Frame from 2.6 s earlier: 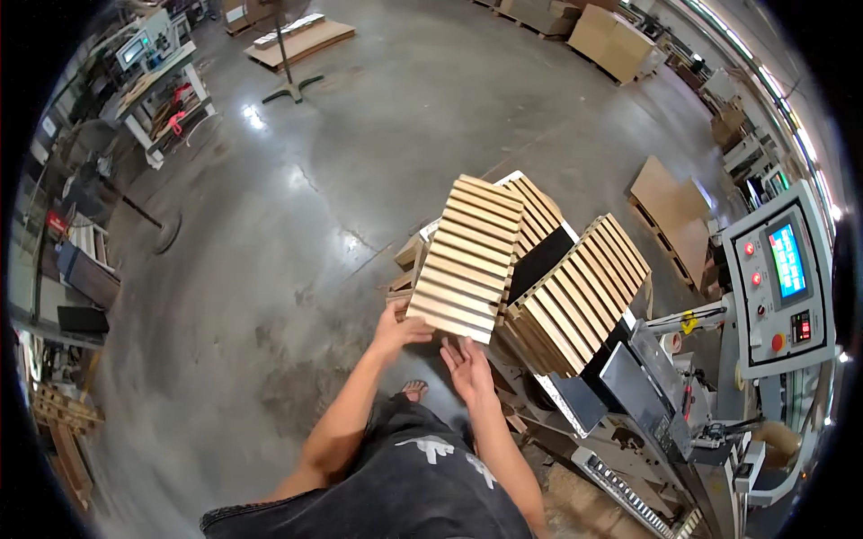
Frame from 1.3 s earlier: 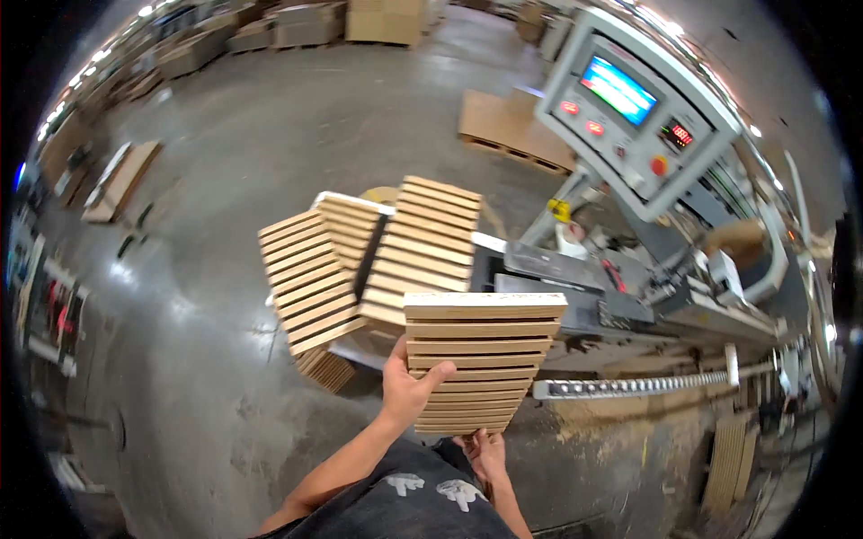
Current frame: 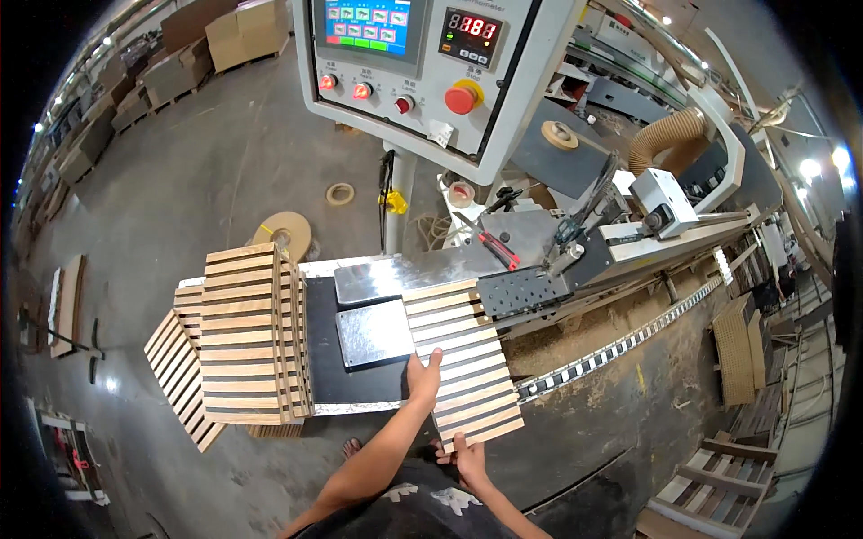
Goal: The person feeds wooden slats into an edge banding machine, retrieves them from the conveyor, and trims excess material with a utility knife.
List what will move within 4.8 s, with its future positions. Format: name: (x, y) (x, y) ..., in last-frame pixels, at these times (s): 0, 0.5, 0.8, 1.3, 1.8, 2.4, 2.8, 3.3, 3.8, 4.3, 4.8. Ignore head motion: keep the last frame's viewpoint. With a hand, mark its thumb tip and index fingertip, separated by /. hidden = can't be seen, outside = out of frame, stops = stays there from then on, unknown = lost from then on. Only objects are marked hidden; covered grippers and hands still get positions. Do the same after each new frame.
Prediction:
slatted wooden panel: (461, 364) (488, 359) (513, 359) (562, 349) (598, 332) (719, 268) stops
slatted wooden panel: (177, 377) (177, 377) (177, 377) (177, 377) (177, 377) (177, 377) (177, 377) (194, 378) (208, 408) (308, 498) outside
left hand: (439, 350)/(428, 350) (467, 345)/(451, 345) (489, 339)/(471, 338) (533, 324)/(518, 323) (547, 286)/(547, 285) (490, 251)/(491, 242) (462, 318)/(462, 297) (194, 434)/(192, 433) (218, 471)/(220, 461) (258, 513)/(260, 497) outside
right hand: (457, 431)/(452, 433) (487, 422)/(479, 427) (507, 415)/(505, 418) (556, 392)/(551, 395) (596, 367)/(591, 368) (523, 489)/(507, 494) (500, 483)/(490, 492) (407, 476)/(410, 475) (238, 459)/(244, 450) outside outside

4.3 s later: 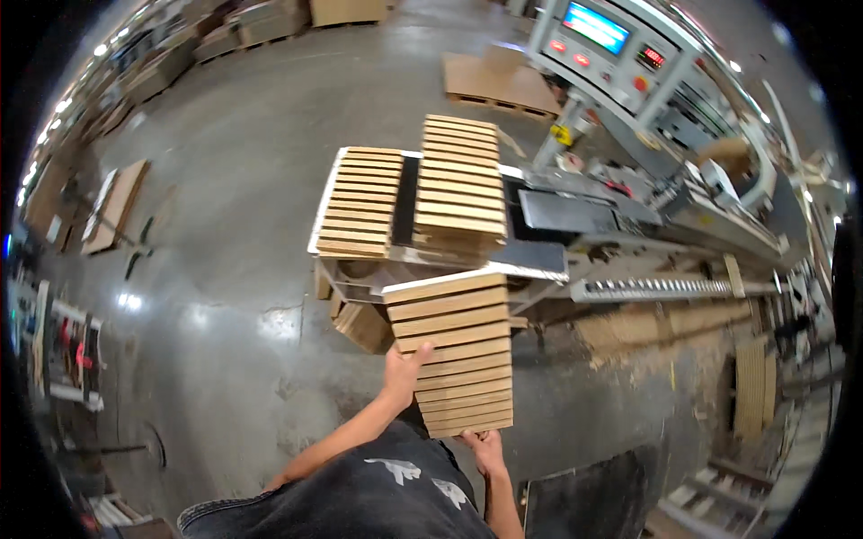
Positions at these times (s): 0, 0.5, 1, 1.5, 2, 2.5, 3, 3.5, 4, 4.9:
slatted wooden panel: (456, 353) (543, 405) (572, 332) (597, 254) (607, 233) (631, 233) (660, 243) (687, 259) (723, 258) (723, 258)
left hand: (425, 343)/(421, 334) (531, 388)/(525, 367) (555, 303)/(550, 299) (571, 238)/(562, 243) (575, 238)/(558, 239) (599, 243)/(582, 247) (622, 248)/(602, 249) (638, 247)/(619, 247) (651, 254)/(646, 251) (334, 245)/(309, 256)
right hand: (462, 432)/(464, 421) (489, 464)/(494, 456) (519, 413)/(512, 410) (578, 319)/(567, 329) (582, 302)/(570, 319) (606, 306)/(596, 324) (630, 305)/(622, 317) (650, 298)/(643, 306) (669, 302)/(662, 301) (547, 370)/(546, 372)

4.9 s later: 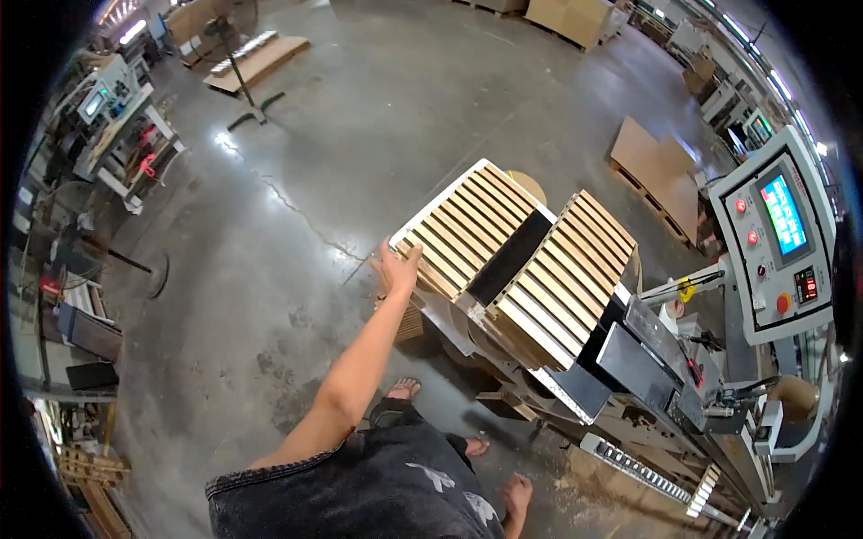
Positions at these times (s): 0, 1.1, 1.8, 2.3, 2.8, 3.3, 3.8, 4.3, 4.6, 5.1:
slatted wooden panel: (465, 226) (403, 325) (564, 439) (624, 452) (653, 428) (657, 414) (671, 428) (689, 460) (691, 472) (711, 489)
left hand: (416, 252)/(387, 245) (381, 300)/(384, 300) (555, 414)/(552, 395) (608, 398)/(585, 389) (622, 401)/(614, 395) (631, 404)/(617, 396) (648, 419)/(635, 411) (659, 430)/(650, 422) (670, 434)/(656, 421) (654, 469)/(650, 466)
right hand: (514, 476)/(512, 477) (429, 406)/(433, 402) (484, 468)/(476, 463) (547, 484)/(533, 480) (594, 465)/(580, 464) (599, 466)/(582, 466) (616, 479)/(601, 478) (634, 486)/(622, 484) (644, 487)/(633, 487) (647, 503)/(639, 494)

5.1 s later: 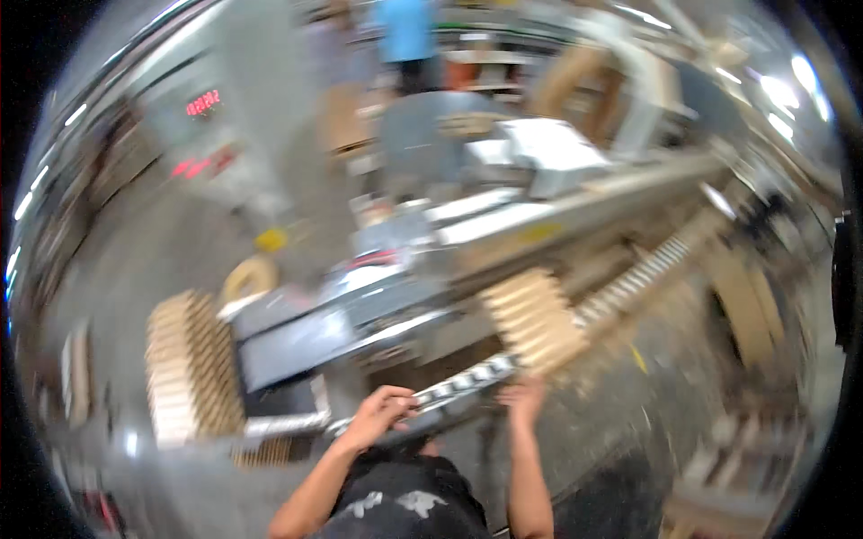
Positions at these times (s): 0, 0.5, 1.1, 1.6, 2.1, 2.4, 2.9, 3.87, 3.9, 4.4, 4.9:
slatted wooden panel: (162, 391) (162, 391) (172, 394) (183, 460) outside outside outside (317, 383) (319, 380) (335, 370) (355, 363)
left hand: (403, 399)/(410, 394) (206, 467)/(215, 460) (177, 433)/(179, 434) (209, 495)/(220, 492) (201, 501)/(202, 505) (203, 517)/(203, 522) (242, 510)/(252, 514) (326, 373)/(325, 373) (326, 372)/(324, 372) (338, 367)/(336, 368) (363, 358)/(356, 359)
right hand: (537, 377)/(518, 379) (459, 437)/(461, 442) (272, 479)/(283, 478) (225, 492)/(229, 482) outside outside outside (357, 448)/(359, 448) (357, 446)/(359, 447) (374, 448)/(370, 460) (404, 435)/(397, 445)

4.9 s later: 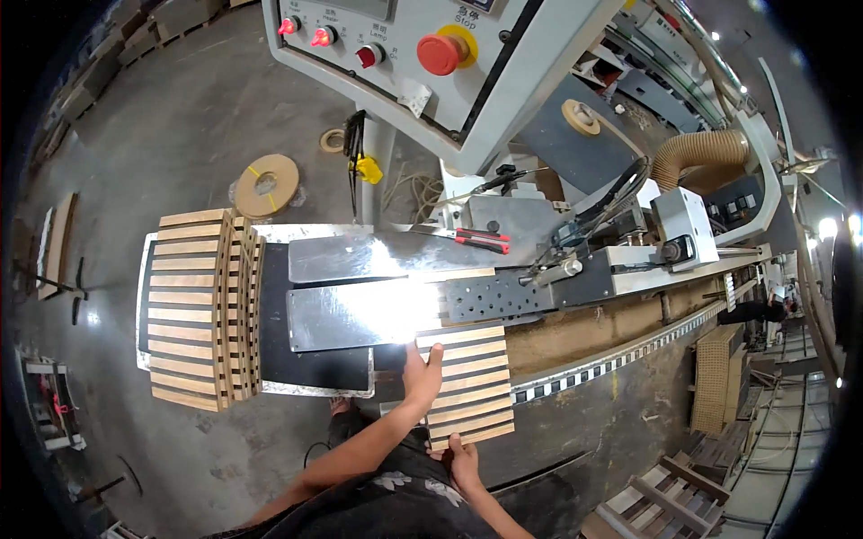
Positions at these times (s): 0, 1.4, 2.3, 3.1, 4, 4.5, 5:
slatted wooden panel: (462, 371) (620, 386) (620, 386) (620, 386) hidden hidden hidden
slatted wooden panel: (186, 307) (186, 307) (204, 304) (133, 297) (127, 332) (122, 326) (116, 332)
red utility knife: (481, 240) (481, 240) (382, 248) outside (128, 411) (137, 421) (107, 406)
left hand: (439, 345)/(420, 338) (295, 364)/(276, 342) (166, 315)/(170, 313) (103, 294)/(116, 295) (110, 322)/(126, 324) (121, 373)/(124, 363) (122, 383)/(125, 379)
right hand: (455, 431)/(440, 437) (523, 361)/(521, 356) (372, 247)/(389, 236) outside (129, 395)/(136, 397) (137, 406)/(146, 412) (107, 407)/(114, 410)

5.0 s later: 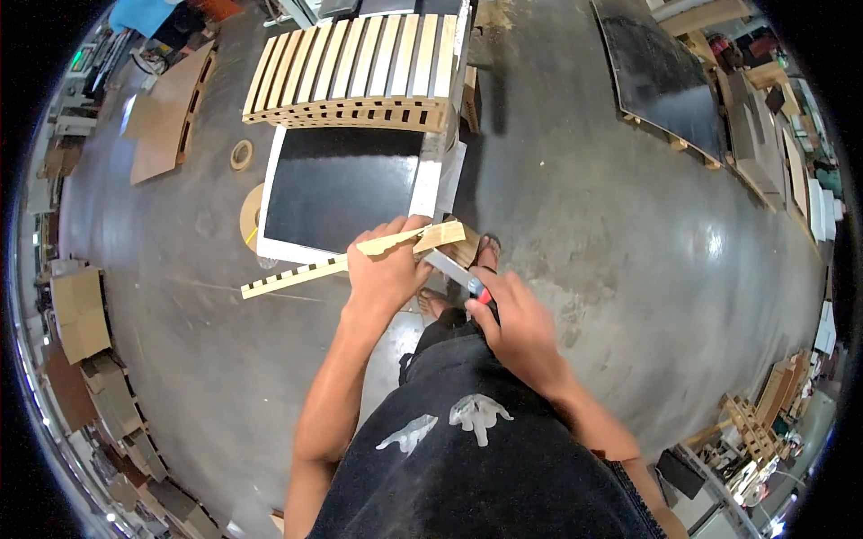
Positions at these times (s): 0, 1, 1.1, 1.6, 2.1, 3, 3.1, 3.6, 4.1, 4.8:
slatted wooden panel: (353, 260) (348, 264) (348, 264) (348, 266) (349, 264) (366, 267) (368, 267) (366, 266) (368, 261) (344, 223)
red utility knife: (475, 287) (483, 268) (486, 268) (484, 266) (484, 260) (509, 258) (516, 259) (504, 276) (508, 271) (489, 237)
left hand: (433, 252)/(425, 229) (456, 256)/(426, 228) (456, 254)/(426, 232) (453, 252)/(425, 233) (456, 250)/(426, 234) (469, 273)/(452, 253) (470, 273)/(453, 253) (466, 268)/(445, 249) (455, 262)/(442, 241) (431, 218)/(417, 201)
right hand: (477, 305)/(482, 275) (476, 264)/(493, 261) (477, 265)/(493, 260) (475, 263)/(492, 254) (475, 258)/(492, 244) (488, 267)/(490, 254) (497, 266)/(494, 255) (497, 277)/(504, 265) (504, 275)/(510, 268) (494, 245)/(500, 233)

